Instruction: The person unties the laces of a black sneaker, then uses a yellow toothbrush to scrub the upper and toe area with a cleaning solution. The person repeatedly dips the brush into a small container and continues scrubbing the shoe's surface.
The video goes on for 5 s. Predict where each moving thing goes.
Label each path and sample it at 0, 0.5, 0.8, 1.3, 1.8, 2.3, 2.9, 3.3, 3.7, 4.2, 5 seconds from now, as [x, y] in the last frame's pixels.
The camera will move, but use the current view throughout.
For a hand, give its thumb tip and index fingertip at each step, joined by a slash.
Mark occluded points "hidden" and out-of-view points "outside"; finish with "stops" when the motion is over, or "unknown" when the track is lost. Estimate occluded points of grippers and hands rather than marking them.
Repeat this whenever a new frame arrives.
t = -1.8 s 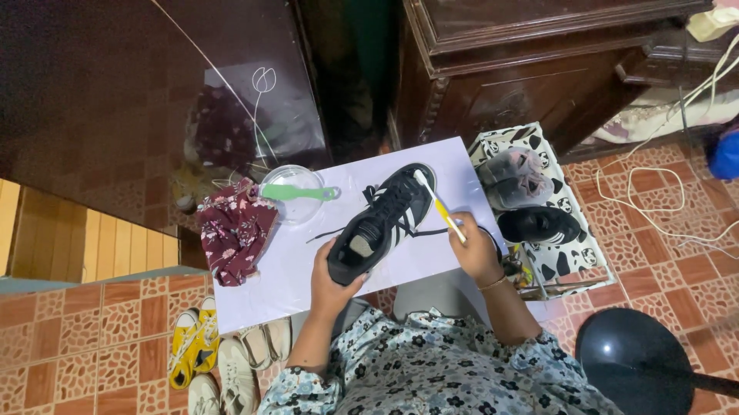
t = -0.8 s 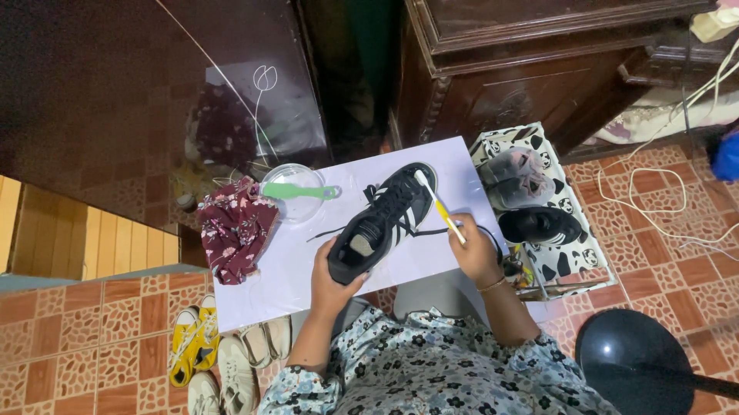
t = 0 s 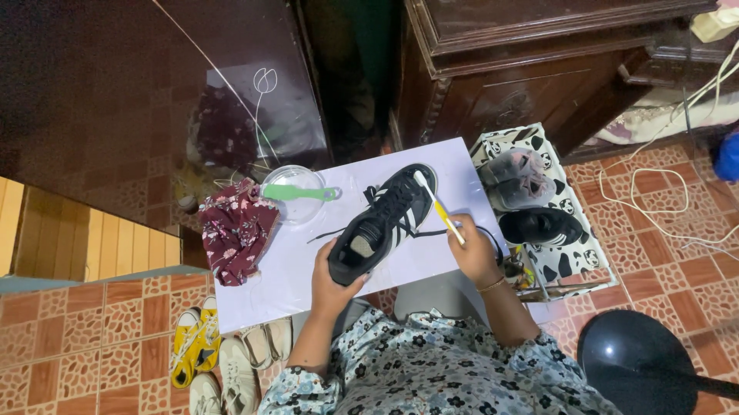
yellow and white toothbrush: [439, 207] [438, 209] [439, 208] [434, 212] [436, 209] [428, 212] [424, 216] [425, 218] [425, 219] [431, 214] [427, 219]
right hand: [450, 232]/[450, 221] [450, 234]/[450, 222] [450, 235]/[450, 224] [446, 233]/[438, 214] [448, 230]/[442, 211] [441, 233]/[432, 215] [433, 238]/[426, 221] [434, 241]/[428, 223] [434, 242]/[428, 225] [443, 232]/[437, 217] [436, 239]/[429, 224]

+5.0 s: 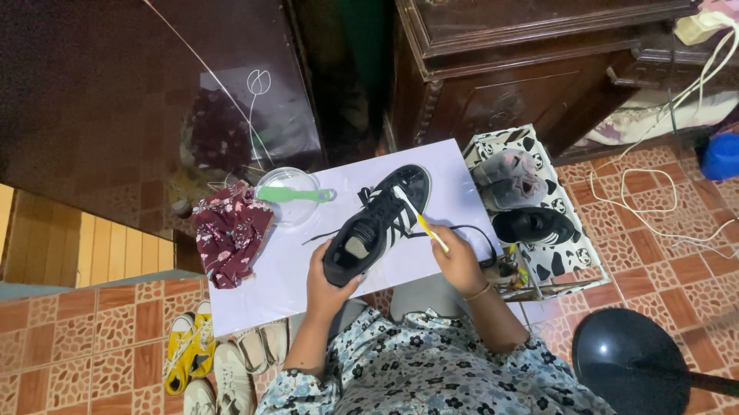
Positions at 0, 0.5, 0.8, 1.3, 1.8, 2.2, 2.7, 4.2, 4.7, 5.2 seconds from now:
yellow and white toothbrush: [421, 219] [423, 214] [374, 208] [323, 207] [324, 210] [374, 176] [430, 213] [444, 200] [427, 212] [438, 195]
right hand: [430, 239]/[424, 223] [435, 236]/[430, 221] [394, 228]/[381, 208] [343, 211]/[335, 208] [341, 211]/[337, 211] [392, 201]/[384, 180] [440, 237]/[433, 218] [450, 220]/[447, 201] [434, 231]/[429, 211] [447, 214]/[441, 196]

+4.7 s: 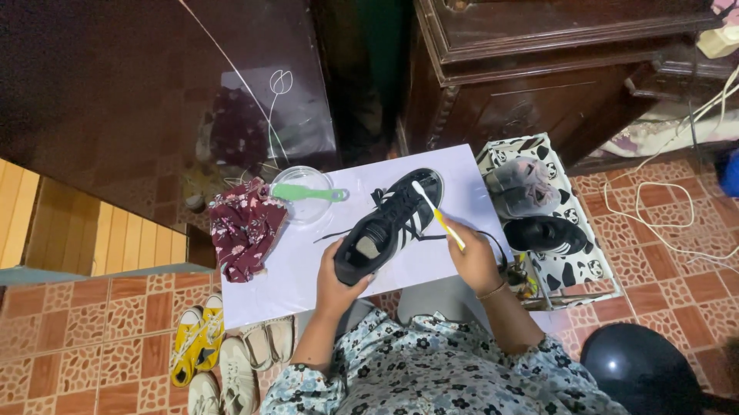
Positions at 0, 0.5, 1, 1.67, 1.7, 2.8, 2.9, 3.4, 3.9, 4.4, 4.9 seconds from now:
yellow and white toothbrush: [438, 214] [449, 198] [443, 197] [432, 188] [436, 185] [444, 214] [455, 207] [451, 215] [498, 199] [448, 212] [491, 185]
right hand: [444, 234]/[440, 213] [458, 218]/[453, 199] [451, 211]/[444, 194] [445, 203]/[437, 190] [449, 200]/[440, 188] [452, 234]/[446, 215] [463, 227]/[458, 208] [458, 236]/[454, 218] [500, 222]/[500, 206] [455, 232]/[449, 214] [498, 211]/[498, 196]

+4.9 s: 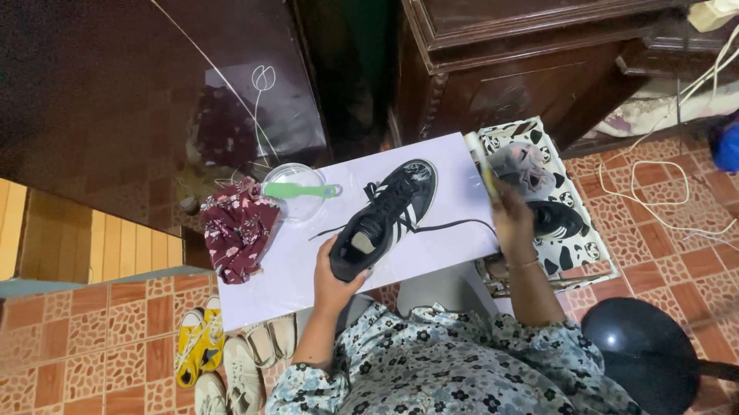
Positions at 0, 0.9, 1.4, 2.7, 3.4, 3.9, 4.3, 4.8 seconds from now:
black sneaker with white stripes: [382, 219] [382, 220] [382, 219] [373, 221] stops
yellow and white toothbrush: [486, 173] [439, 192] [429, 187] [411, 166] [427, 211] [438, 212] [450, 204] [440, 208]
left hand: [367, 270]/[336, 234] [369, 270]/[338, 234] [369, 269]/[337, 233] [356, 266]/[324, 239] [342, 257]/[314, 236] [344, 257]/[315, 235] stops
right hand: [494, 199]/[493, 183] [452, 209]/[443, 194] [444, 202]/[435, 186] [430, 190]/[423, 174] [439, 227]/[433, 210] [450, 231]/[445, 213] [457, 220]/[454, 203] [449, 222]/[445, 205]

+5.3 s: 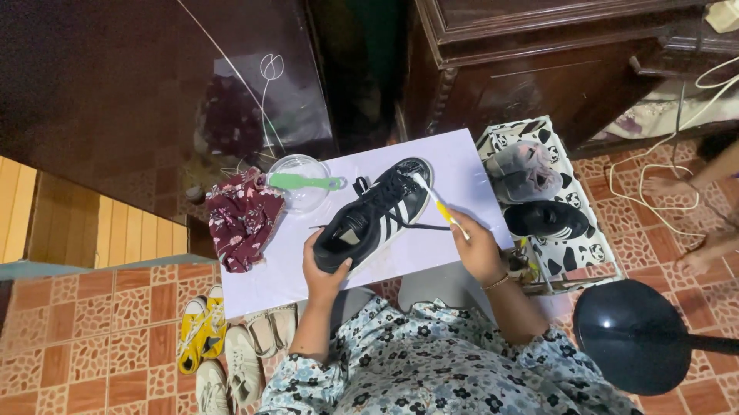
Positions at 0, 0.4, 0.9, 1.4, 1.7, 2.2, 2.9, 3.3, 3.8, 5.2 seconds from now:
right hand: [450, 222]/[446, 204] [456, 222]/[453, 205] [460, 223]/[455, 207] [458, 220]/[454, 203] [459, 207]/[454, 191] [464, 216]/[460, 200] [454, 228]/[450, 210] [454, 222]/[450, 206] [459, 221]/[453, 202] [454, 229]/[447, 209]

